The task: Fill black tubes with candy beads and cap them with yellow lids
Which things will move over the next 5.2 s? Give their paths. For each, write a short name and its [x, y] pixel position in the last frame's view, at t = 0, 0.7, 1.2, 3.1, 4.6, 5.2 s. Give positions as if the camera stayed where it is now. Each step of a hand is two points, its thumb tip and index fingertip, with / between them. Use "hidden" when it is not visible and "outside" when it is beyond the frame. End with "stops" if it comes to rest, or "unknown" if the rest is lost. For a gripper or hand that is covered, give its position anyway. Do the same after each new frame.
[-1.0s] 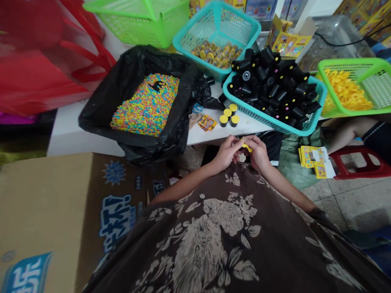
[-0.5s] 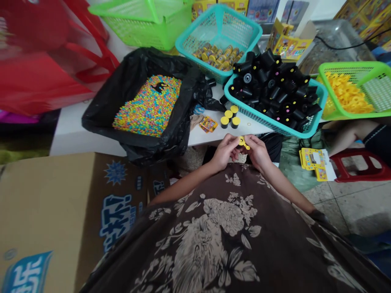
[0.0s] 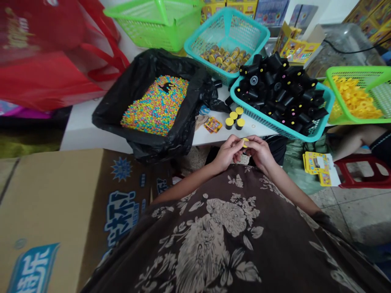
black tube: [244, 149] [236, 136] [236, 130] hidden [231, 125] [231, 125]
yellow lid: [246, 142] [239, 132] [236, 126] hidden [232, 121] [232, 121]
black tube: hidden hidden hidden [168, 117] [253, 144] [253, 141]
left hand: [246, 139]/[241, 145] [242, 135]/[235, 137] [244, 130]/[233, 132] [239, 138]/[242, 130] [258, 150]/[251, 142] [259, 148]/[252, 140]
right hand: [243, 143]/[245, 142] [250, 127]/[251, 128] [274, 120]/[269, 114] [175, 119]/[169, 119] unknown

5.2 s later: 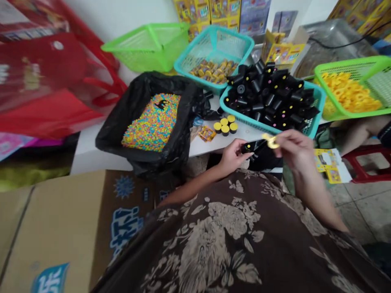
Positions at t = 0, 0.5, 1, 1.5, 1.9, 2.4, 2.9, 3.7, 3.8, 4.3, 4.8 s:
black tube: [247, 147] [237, 152] [237, 154] [239, 154] [236, 154] [237, 158] [235, 155] [235, 155] [233, 152] [236, 152] [228, 142]
yellow lid: [272, 142] [241, 148] [240, 149] [238, 148] [238, 149] [238, 152] [234, 149] [234, 150] [231, 144] [235, 145] [228, 137]
left hand: [253, 154]/[246, 146] [247, 154]/[241, 148] [242, 150]/[241, 147] [240, 144]/[238, 149] [247, 154]/[239, 151] [240, 146]/[238, 151] [236, 140]/[233, 147] [234, 141]/[231, 150] [231, 137]/[231, 145] [236, 141]/[233, 147] [234, 142]/[229, 141]
right hand: [281, 134]/[283, 137] [240, 143]/[245, 144] [240, 144]/[245, 147] [238, 141]/[245, 147] [238, 141]/[245, 149] [236, 145]/[243, 147] [233, 144]/[239, 146] [236, 147]/[240, 146] [234, 151]/[237, 144] [234, 147]/[238, 145] [226, 137]/[231, 138]

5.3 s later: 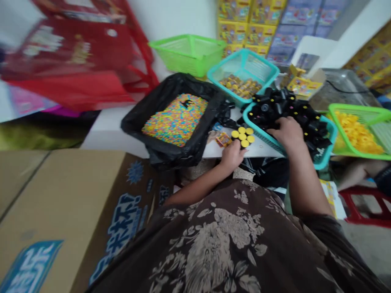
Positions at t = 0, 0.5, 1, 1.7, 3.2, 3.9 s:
black tube: hidden hidden hidden [183, 120] [264, 165] [259, 165]
left hand: [246, 150]/[241, 149] [252, 152]/[242, 154] [249, 152]/[246, 151] [248, 154]/[243, 153] [269, 170]/[269, 162] [265, 171]/[262, 163]
right hand: [270, 128]/[274, 124] [265, 109]/[272, 106] unknown

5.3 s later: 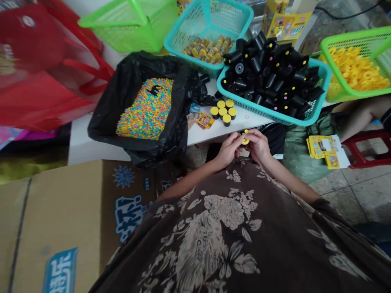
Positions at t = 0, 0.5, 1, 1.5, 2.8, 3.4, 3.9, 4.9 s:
black tube: [244, 146] [238, 141] [236, 133] [236, 120] stops
yellow lid: [245, 140] [239, 136] [236, 127] [236, 115] stops
black tube: hidden hidden hidden hidden hidden [161, 123] [161, 121] [231, 131]
left hand: [247, 135]/[241, 143] [236, 126]/[235, 138] [232, 122]/[232, 132] [237, 128]/[233, 132] [224, 126]/[223, 131] [226, 130]/[224, 133] [227, 130]/[225, 134] [240, 134]/[233, 124]
right hand: [242, 133]/[246, 135] [235, 139]/[233, 135] [233, 130]/[233, 128] [241, 104]/[237, 103] [225, 68]/[234, 61] [165, 125]/[159, 124] [164, 119]/[161, 120] [242, 116]/[243, 114]

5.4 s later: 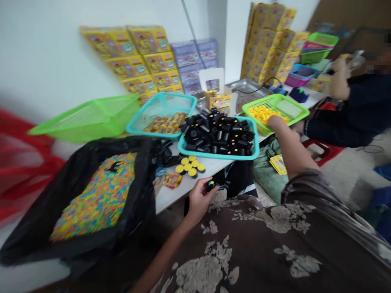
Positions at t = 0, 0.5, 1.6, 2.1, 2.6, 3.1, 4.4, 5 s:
black tube: [209, 186] [215, 180] [215, 187] [218, 189] [220, 190] [218, 189] [212, 186] [212, 184]
left hand: [217, 188]/[210, 182] [223, 183]/[215, 176] [225, 188]/[216, 183] [213, 177]/[215, 183] [218, 180]/[215, 187] [214, 179]/[212, 184] [207, 179]/[209, 179] [216, 190]/[213, 182]
right hand: [259, 123]/[265, 124] [263, 115]/[266, 113] [214, 182]/[215, 182] [215, 181]/[220, 179] [215, 178]/[220, 180] [213, 178]/[217, 179] [207, 185]/[213, 182] [212, 193]/[211, 186]

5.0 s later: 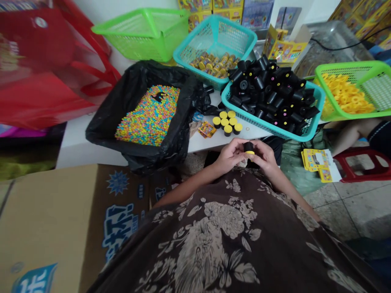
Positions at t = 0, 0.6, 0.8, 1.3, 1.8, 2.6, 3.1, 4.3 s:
black tube: [249, 146] [242, 148] [240, 146] [241, 148] [241, 148] [238, 149] [242, 147] [245, 133]
yellow lid: [249, 153] [247, 146] [244, 142] [242, 142] [241, 140] [238, 143] [240, 141] [246, 128]
left hand: [252, 154]/[248, 145] [250, 150]/[244, 146] [247, 145]/[238, 148] [242, 134]/[240, 145] [240, 137]/[237, 144] [238, 136]/[235, 144] [238, 134]/[236, 144] [237, 138]/[235, 144]
right hand: [246, 154]/[246, 148] [245, 147]/[246, 150] [242, 144]/[242, 146] [240, 141]/[242, 148] [238, 141]/[242, 145] [237, 141]/[240, 142] [236, 146]/[236, 142] [241, 131]/[242, 131]

